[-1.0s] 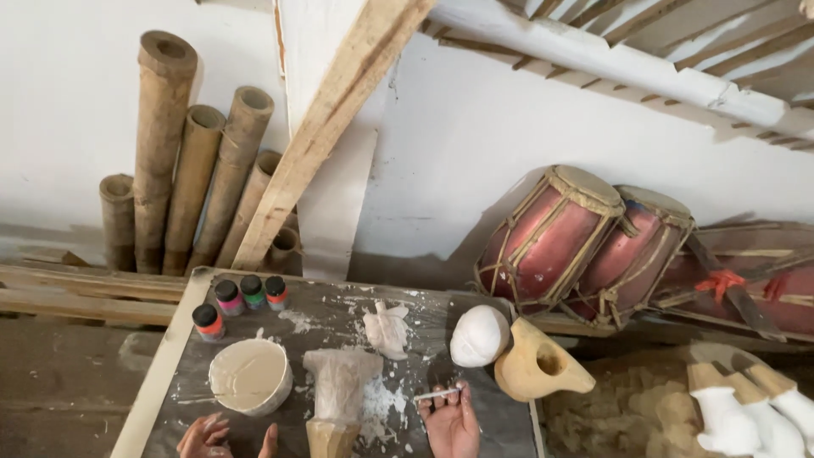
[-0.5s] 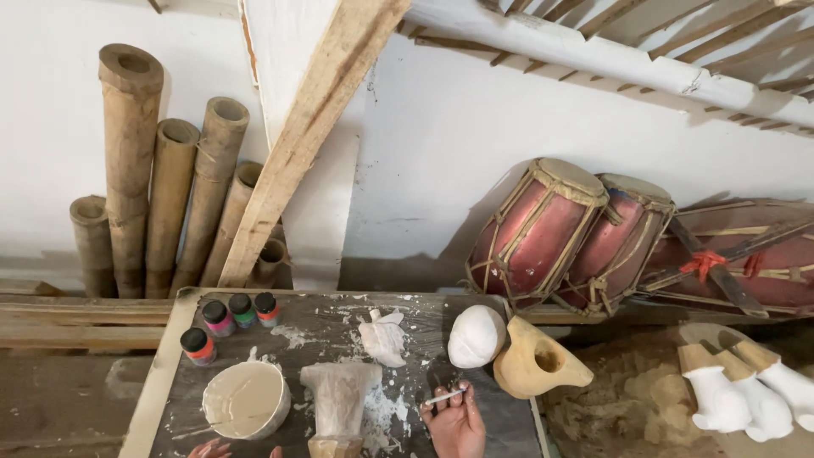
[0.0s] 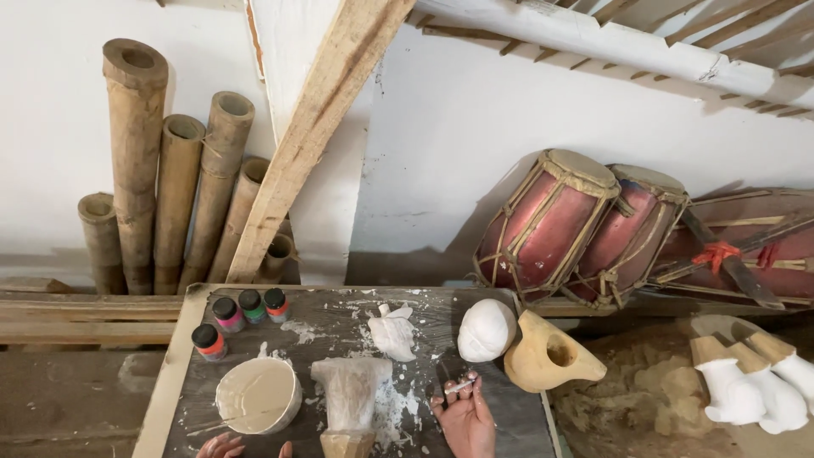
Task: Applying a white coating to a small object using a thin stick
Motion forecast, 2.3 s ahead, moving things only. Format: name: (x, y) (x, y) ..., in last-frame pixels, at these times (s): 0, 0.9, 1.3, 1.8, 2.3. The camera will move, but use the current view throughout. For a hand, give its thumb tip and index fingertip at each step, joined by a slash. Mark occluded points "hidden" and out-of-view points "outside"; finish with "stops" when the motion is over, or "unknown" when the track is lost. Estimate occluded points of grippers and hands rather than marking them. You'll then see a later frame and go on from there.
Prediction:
white cup of coating with wooden stirrer: (258, 396) (259, 392) (286, 390) (317, 374) (320, 381)
thin white-coated stick: (459, 385) (447, 388) (444, 388) (437, 390) hidden
left hand: (220, 439)/(219, 422) (295, 404)/(198, 405) (302, 399)/(217, 406) (329, 380)/(258, 383) (307, 408)/(279, 407)
right hand: (479, 384)/(475, 377) (471, 384)/(471, 379) (472, 388)/(471, 382) (479, 384)/(473, 379) (365, 391)/(357, 383)

